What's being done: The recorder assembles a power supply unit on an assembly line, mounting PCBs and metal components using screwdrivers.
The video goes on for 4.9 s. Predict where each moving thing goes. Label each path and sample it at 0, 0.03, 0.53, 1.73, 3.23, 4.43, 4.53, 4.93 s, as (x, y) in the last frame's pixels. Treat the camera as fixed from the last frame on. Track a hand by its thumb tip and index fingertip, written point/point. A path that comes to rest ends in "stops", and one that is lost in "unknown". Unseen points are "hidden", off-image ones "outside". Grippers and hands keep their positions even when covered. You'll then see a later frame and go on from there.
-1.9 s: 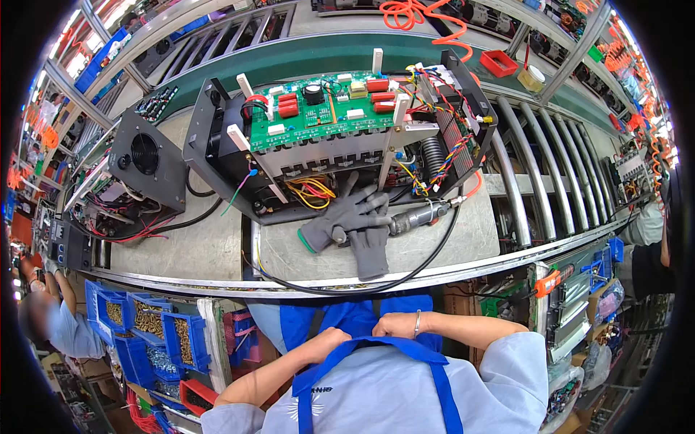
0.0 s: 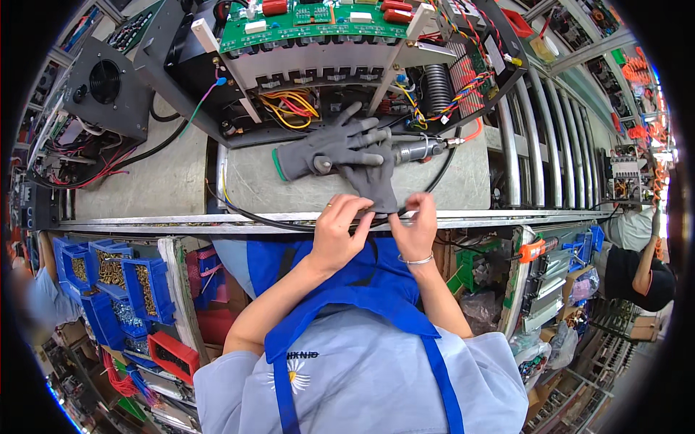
grey work glove with dark cuff: (372, 184) (372, 187) (354, 215) (347, 223) hidden hidden hidden hidden
grey work glove with green cuff: (326, 148) (326, 148) (326, 148) (326, 148) (289, 174) (362, 174) (356, 168) (388, 181)
left hand: (369, 214)/(366, 206) (368, 217)/(364, 208) (355, 252)/(339, 219) (360, 189)/(397, 197) (255, 201)/(299, 197) (396, 243)/(378, 185) (394, 222)/(390, 180) (432, 247)/(426, 203)
right hand: (401, 206)/(407, 202) (399, 205)/(406, 200) (357, 242)/(368, 235) (312, 281)/(314, 278) (310, 184)/(304, 165) (367, 167)/(332, 162) (359, 171)/(329, 160) (373, 176)/(347, 165)

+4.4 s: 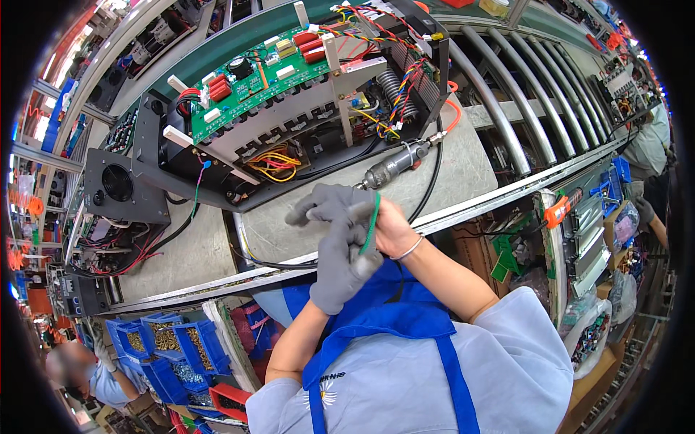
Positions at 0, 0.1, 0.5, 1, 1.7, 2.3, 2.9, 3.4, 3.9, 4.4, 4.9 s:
grey work glove with green cuff: (339, 204) (331, 201) (362, 203) (374, 189) (364, 176) hidden hidden hidden hidden hidden hidden
black cable with yellow-green wire: hidden hidden hidden hidden hidden hidden (329, 3) (331, 17) (323, 19) (276, 21) (320, 16)
multicoloured wire bundle with white connectors: (382, 30) (382, 30) (382, 30) (382, 30) (382, 30) (382, 30) (382, 30) (382, 30) (382, 30) (370, 46) (394, 68)
left hand: (388, 256)/(364, 207) (383, 236)/(371, 199) (431, 248)/(412, 209) (451, 263)/(431, 220) (442, 253)/(422, 215) (381, 260)/(359, 217) (321, 27)/(311, 4) (274, 9)/(264, 6) (309, 30)/(305, 32) (261, 15)/(258, 21) outside/(264, 5)
right hand: (348, 195)/(318, 202) (341, 201)/(314, 200) (349, 203)/(325, 201) (356, 166)/(315, 173) (359, 139)/(318, 130) (347, 20)/outside outside (352, 1)/(346, 0) (345, 0)/outside (325, 25)/(311, 21) (391, 45)/(392, 46)

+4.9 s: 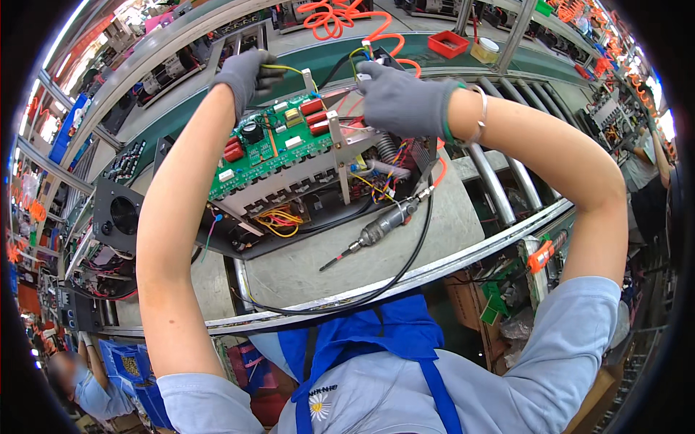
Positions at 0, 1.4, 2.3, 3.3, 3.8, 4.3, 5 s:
rectangular metal plate: hidden hidden (464, 165) (359, 122) (350, 117) (347, 117) (333, 125)
black cable with yellow-green wire: (326, 78) hidden (334, 67) stops
multicoloured wire bundle with white connectors: (391, 136) (382, 104) (382, 104) (395, 97) (394, 98) (395, 100) (387, 100)
left hand: (272, 57)/(275, 61) (238, 97)/(236, 101) (465, 270)/(436, 211) (374, 154)/(385, 157) (359, 148)/(366, 150) (362, 153)/(369, 154) (316, 87)/(306, 77)
right hand: (389, 114)/(389, 114) (496, 231)/(510, 205) (471, 180)/(472, 178) (387, 51)/(390, 51) (386, 50)/(389, 51) stops

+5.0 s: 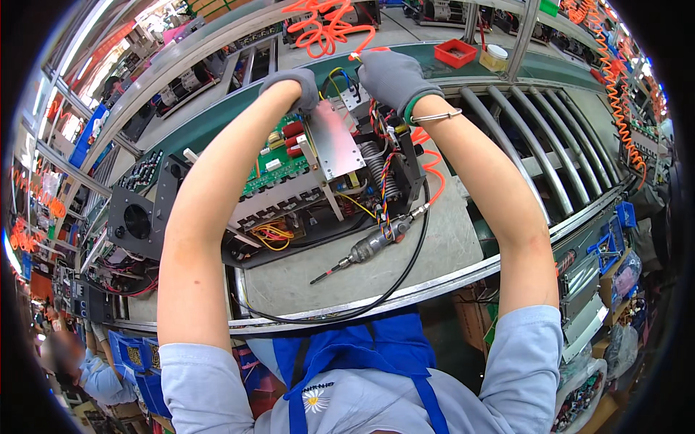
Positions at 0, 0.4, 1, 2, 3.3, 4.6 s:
pneumatic screwdriver: (376, 241) (376, 241) (376, 241) (385, 249) (373, 232) (380, 277)
rectangular metal plate: (333, 141) (341, 128) (331, 128) (331, 141) stops
black cable with yellow-green wire: (324, 85) (324, 85) (285, 69) hidden hidden hidden
multicoloured wire bundle with white connectors: (378, 117) (381, 118) (362, 128) stops
left hand: (308, 106)/(301, 96) (305, 106)/(295, 99) (284, 86)/(275, 85) (380, 263)/(374, 245) (218, 419)/(215, 416) (189, 330)/(193, 319)
right hand: (367, 69)/(373, 69) (369, 69)/(374, 66) (349, 168)/(337, 152) (403, 264)/(396, 254) (347, 253)/(337, 227) (331, 302)/(313, 262)

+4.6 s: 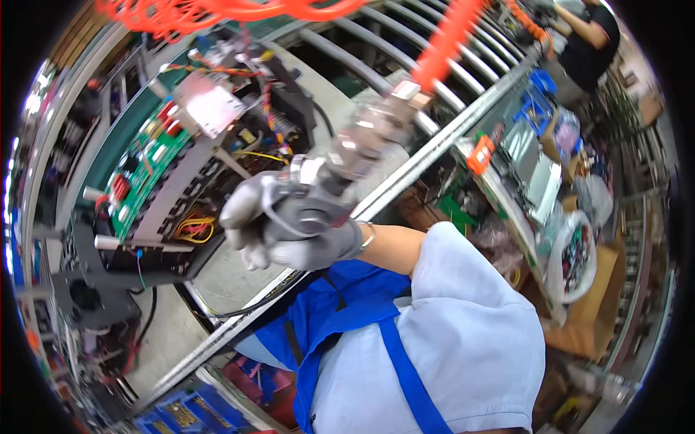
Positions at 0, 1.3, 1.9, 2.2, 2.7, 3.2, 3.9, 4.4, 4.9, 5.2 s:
pneumatic screwdriver: (306, 206) (405, 196) (412, 162) (378, 96) outside (162, 28) (150, 47) (157, 46) outside (276, 18)
left hand: (181, 370)/(178, 357) (259, 225)/(283, 225) (230, 195)/(264, 194) (226, 167)/(260, 165) (240, 111)/(258, 117) (243, 112)/(259, 118) (243, 110)/(255, 114) (242, 152)/(253, 139) (206, 188)/(222, 168) (198, 177)/(216, 171)
right hand: (268, 257)/(228, 222) (403, 235)/(376, 160) (427, 199)/(400, 58) (405, 133)/outside (173, 20)/(159, 6) (134, 41)/(129, 29) (123, 39)/(121, 46) (126, 40)/(126, 46) (170, 16)/(106, 21) (246, 43)/outside

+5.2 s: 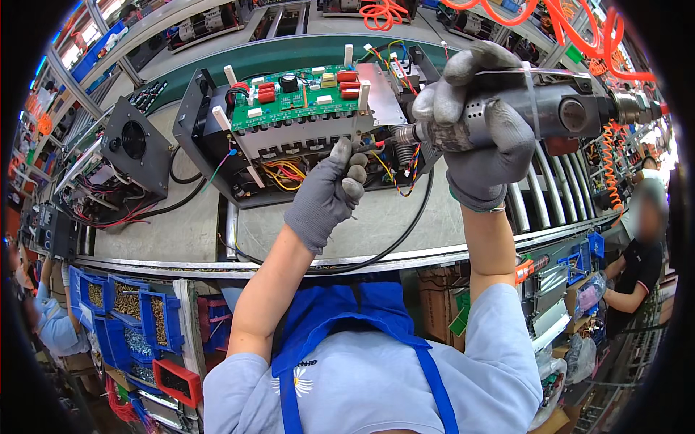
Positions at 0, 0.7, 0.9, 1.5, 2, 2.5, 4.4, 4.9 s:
pneumatic screwdriver: (516, 112) (413, 13) (399, 15) (390, 13) (477, 22) (496, 215) (436, 32) hidden
left hand: (338, 138)/(354, 145) (346, 202)/(360, 192) (329, 207)/(343, 208) (339, 208)/(353, 212) (329, 169)/(344, 169) (360, 218)/(384, 227) (297, 228)/(317, 225) (169, 377)/(166, 376)
right hand: (498, 110)/(473, 37) outside outside outside (444, 23)/outside (512, 239)/(510, 169) (429, 9)/(418, 6) (453, 7)/(440, 4)

